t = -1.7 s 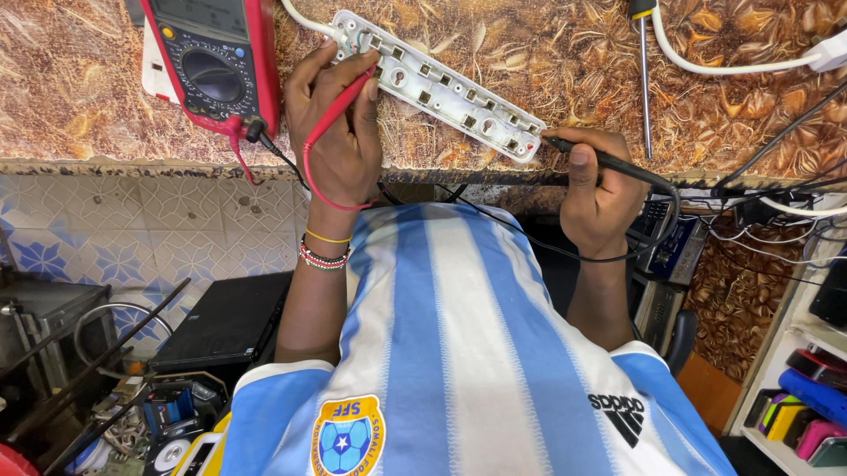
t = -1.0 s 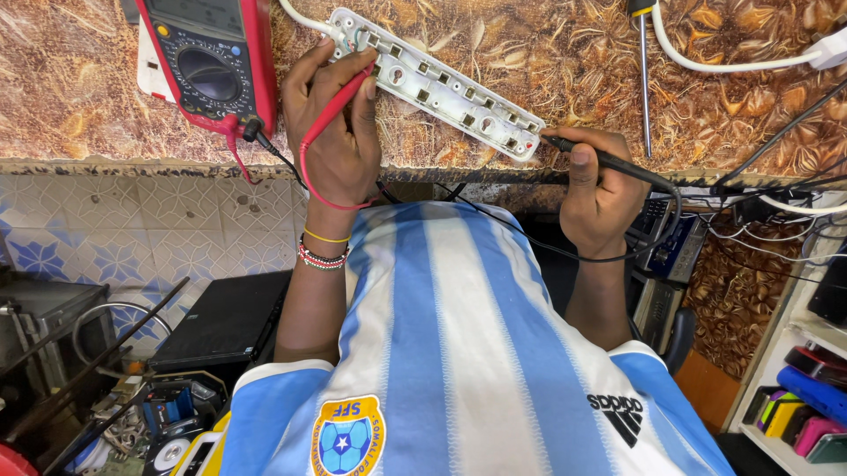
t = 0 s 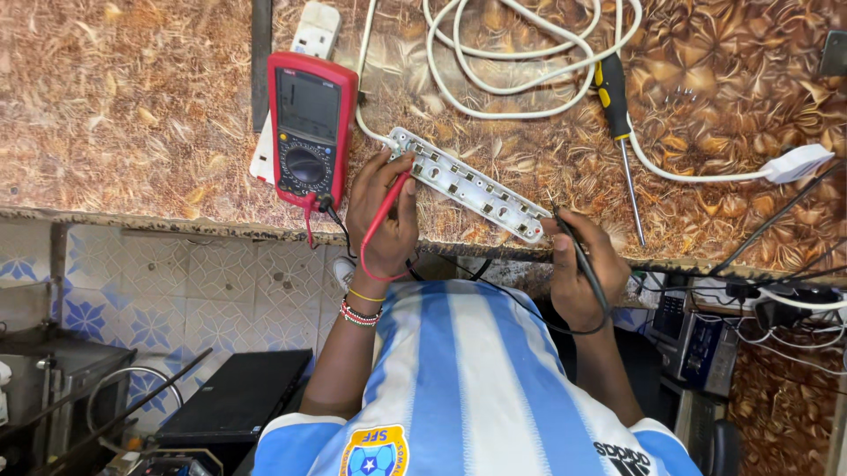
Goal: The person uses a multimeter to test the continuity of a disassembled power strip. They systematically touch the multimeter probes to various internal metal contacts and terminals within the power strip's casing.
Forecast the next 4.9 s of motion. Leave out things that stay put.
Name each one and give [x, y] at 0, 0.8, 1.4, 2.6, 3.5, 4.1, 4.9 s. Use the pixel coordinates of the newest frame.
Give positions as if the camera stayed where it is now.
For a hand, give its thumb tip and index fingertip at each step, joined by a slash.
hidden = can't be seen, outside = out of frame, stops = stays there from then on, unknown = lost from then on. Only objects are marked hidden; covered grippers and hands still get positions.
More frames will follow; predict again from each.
open white power strip base: [470, 186] [498, 170] [509, 171] [509, 171] [509, 171] [509, 171] [508, 194]
red multimeter probe: [389, 201] [387, 217] [514, 261] [569, 280] stops
black multimeter probe: [580, 257] [578, 220] [538, 296] hidden hidden hidden hidden
left hand: [410, 183]/[410, 164] [407, 195]/[411, 179] [536, 297]/[563, 244] [444, 194]/[446, 188] [441, 196]/[448, 189] [461, 200]/[464, 183] [468, 204]/[437, 159]
right hand: [567, 237]/[561, 215] [562, 208]/[576, 175] [507, 297]/[501, 282] [679, 301]/[655, 301] [846, 308]/outside [696, 219]/[682, 207] [481, 175]/[488, 172]

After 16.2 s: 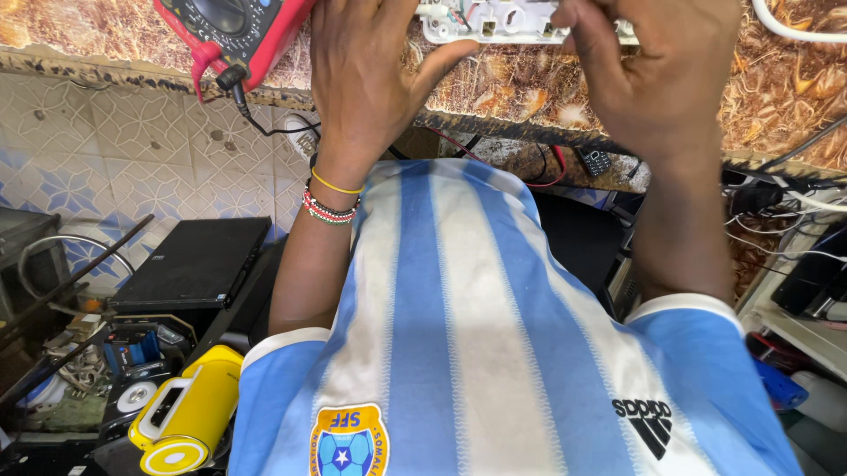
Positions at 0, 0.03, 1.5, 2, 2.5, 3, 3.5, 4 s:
open white power strip base: [536, 20] [531, 19] [602, 17] [598, 14] [609, 14] [574, 13] stops

